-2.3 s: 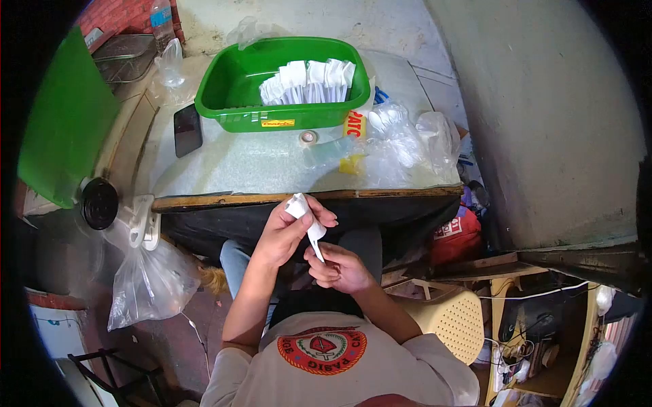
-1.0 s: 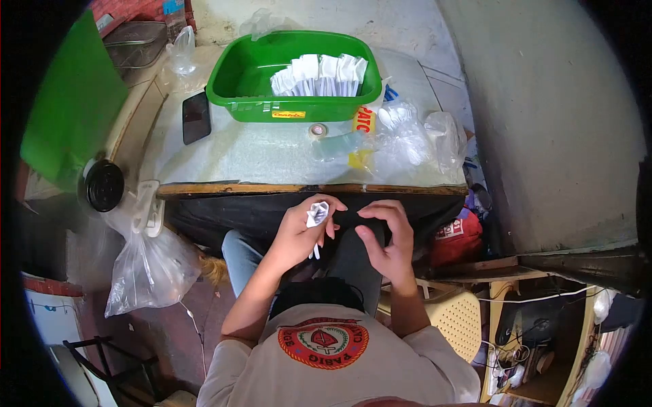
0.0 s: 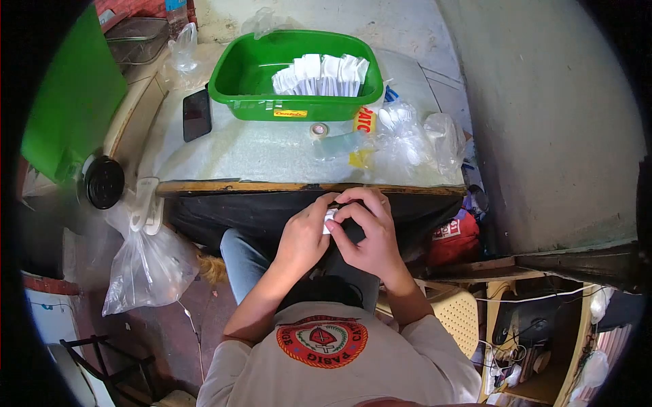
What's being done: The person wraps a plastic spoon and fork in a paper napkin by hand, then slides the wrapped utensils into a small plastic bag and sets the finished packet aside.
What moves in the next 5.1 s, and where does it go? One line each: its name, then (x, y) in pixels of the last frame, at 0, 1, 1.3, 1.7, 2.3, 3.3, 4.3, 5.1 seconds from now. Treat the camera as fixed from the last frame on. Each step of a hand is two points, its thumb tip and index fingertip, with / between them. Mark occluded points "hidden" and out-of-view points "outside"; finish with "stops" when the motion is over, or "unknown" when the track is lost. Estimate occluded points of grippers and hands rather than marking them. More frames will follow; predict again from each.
white plastic spoon and fork in paper napkin: (330, 221) (324, 243) (330, 233) (329, 230) (330, 223) (340, 204) (342, 219) (368, 209)
left hand: (326, 223)/(332, 197) (349, 240)/(358, 212) (337, 228)/(341, 199) (341, 219)/(349, 215) (338, 211)/(347, 209) (346, 222)/(357, 216) (343, 221)/(344, 212) (355, 214)/(356, 204)
right hand: (335, 224)/(343, 220) (346, 227)/(340, 220) (352, 210)/(349, 202) (349, 209)/(347, 202) (335, 204)/(320, 195) (346, 180)/(335, 178) (347, 210)/(337, 199) (370, 199)/(363, 191)

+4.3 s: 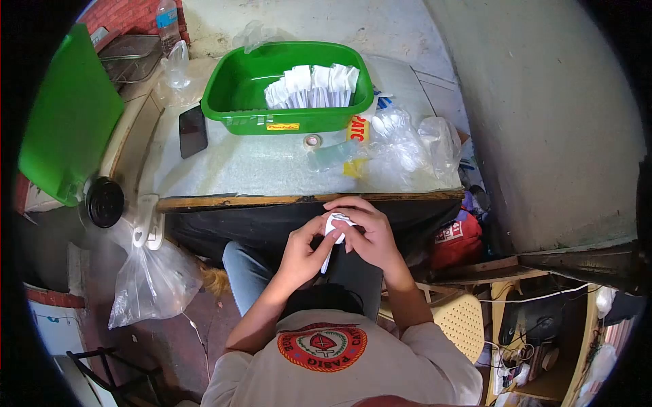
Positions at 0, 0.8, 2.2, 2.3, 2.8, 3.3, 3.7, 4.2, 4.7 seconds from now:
white plastic spoon and fork in paper napkin: (335, 231) (361, 220) (373, 185) (375, 179) (372, 154) (414, 142) (409, 210) (364, 236) (356, 236)
small clear plastic bag: hidden hidden hidden hidden (355, 141) (358, 153) (365, 172) (335, 230) (332, 227)
left hand: (336, 232)/(338, 223) (349, 225)/(350, 215) (338, 150)/(342, 139) (343, 145)/(351, 132) (349, 145)/(352, 132) (339, 160)/(345, 150) (357, 187)/(351, 148) (334, 246)/(338, 214) (329, 245)/(328, 218)
right hand: (339, 222)/(330, 212) (363, 210)/(355, 202) (375, 172)/(368, 171) (377, 166)/(371, 164) (375, 138)/(366, 134) (427, 122)/(411, 118) (418, 187)/(399, 183) (368, 215)/(346, 208) (364, 213)/(343, 208)

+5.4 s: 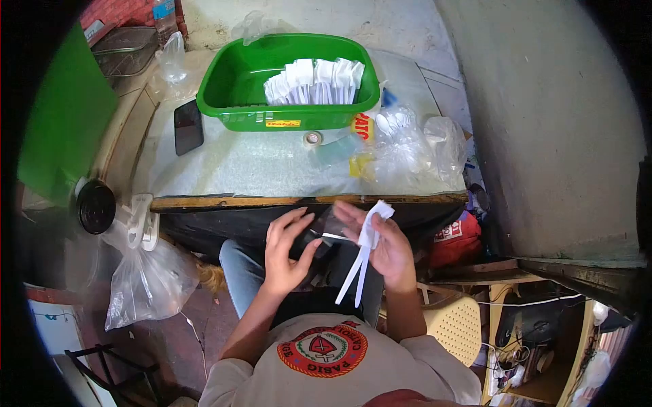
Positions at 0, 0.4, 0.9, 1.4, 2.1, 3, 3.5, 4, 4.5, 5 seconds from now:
white plastic spoon and fork in paper napkin: (368, 240) (357, 251) (363, 249) (352, 255) (384, 215) (356, 205) (367, 207) (375, 209) (357, 213) (349, 221)
small clear plastic bag: (332, 226) (332, 241) (328, 245) (324, 239) (325, 248) (345, 279) (355, 292) (331, 268) (333, 261) (333, 251)
left hand: (315, 241)/(309, 218) (325, 245)/(327, 234) (315, 231)/(319, 223) (316, 233)/(312, 229) (322, 246)/(318, 236) (341, 276)/(346, 262) (339, 268)/(345, 255) (332, 254)/(338, 242) (331, 240)/(338, 227) (332, 231)/(337, 217)
right hand: (377, 212)/(348, 204) (364, 224)/(336, 223) (372, 229)/(353, 230) (357, 238)/(340, 235) (411, 189)/(383, 187) (356, 177)/(338, 187) (373, 182)/(352, 190) (391, 194)/(365, 194) (365, 196)/(348, 193) (353, 209)/(346, 202)

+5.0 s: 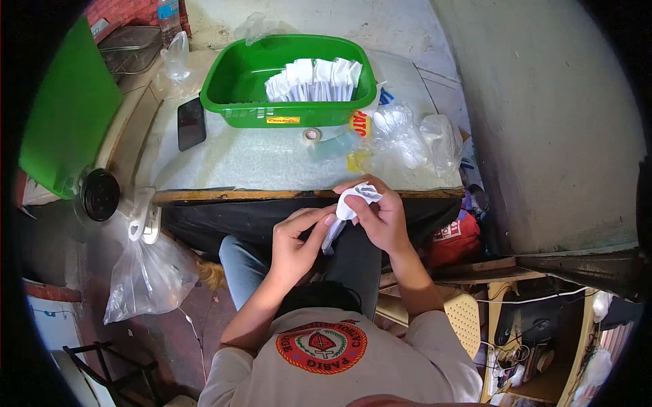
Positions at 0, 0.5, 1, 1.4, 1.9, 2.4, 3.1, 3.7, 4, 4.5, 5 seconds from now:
white plastic spoon and fork in paper napkin: (345, 210) (348, 210) (343, 217) (340, 219) (339, 218) (323, 200) (320, 219) (326, 245) (324, 248) (329, 250) (332, 253)
small clear plastic bag: (330, 239) (329, 237) (330, 243) (331, 250) (335, 246) (332, 227) (339, 219) (335, 214) (334, 213) (330, 212) (328, 212)
left hand: (329, 219)/(334, 206) (326, 216)/(333, 205) (330, 220)/(333, 208) (331, 222)/(331, 206) (334, 219)/(337, 207) (320, 200)/(322, 189) (315, 215)/(320, 201) (325, 241)/(329, 232) (322, 242)/(328, 236) (320, 248)/(331, 240) (325, 251)/(336, 241)
right hand: (349, 198)/(342, 191) (353, 198)/(347, 190) (342, 210)/(336, 201) (335, 212)/(329, 199) (332, 212)/(322, 200) (329, 215)/(340, 206) (344, 212)/(346, 208) (348, 228)/(350, 222) (348, 229)/(351, 222) (355, 230)/(358, 222) (350, 238)/(356, 230)

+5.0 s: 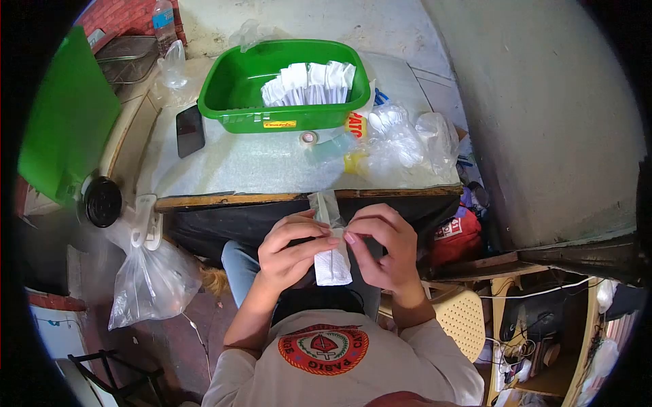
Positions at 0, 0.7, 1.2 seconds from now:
white plastic spoon and fork in paper napkin: (330, 251) (322, 225) (323, 217)
small clear plastic bag: (325, 211) (334, 235) (338, 256)
left hand: (323, 249)/(333, 239) (322, 229)/(325, 213) (322, 217)/(323, 207)
right hand: (347, 236)/(352, 227) (345, 229)/(349, 222) (336, 224)/(342, 207)

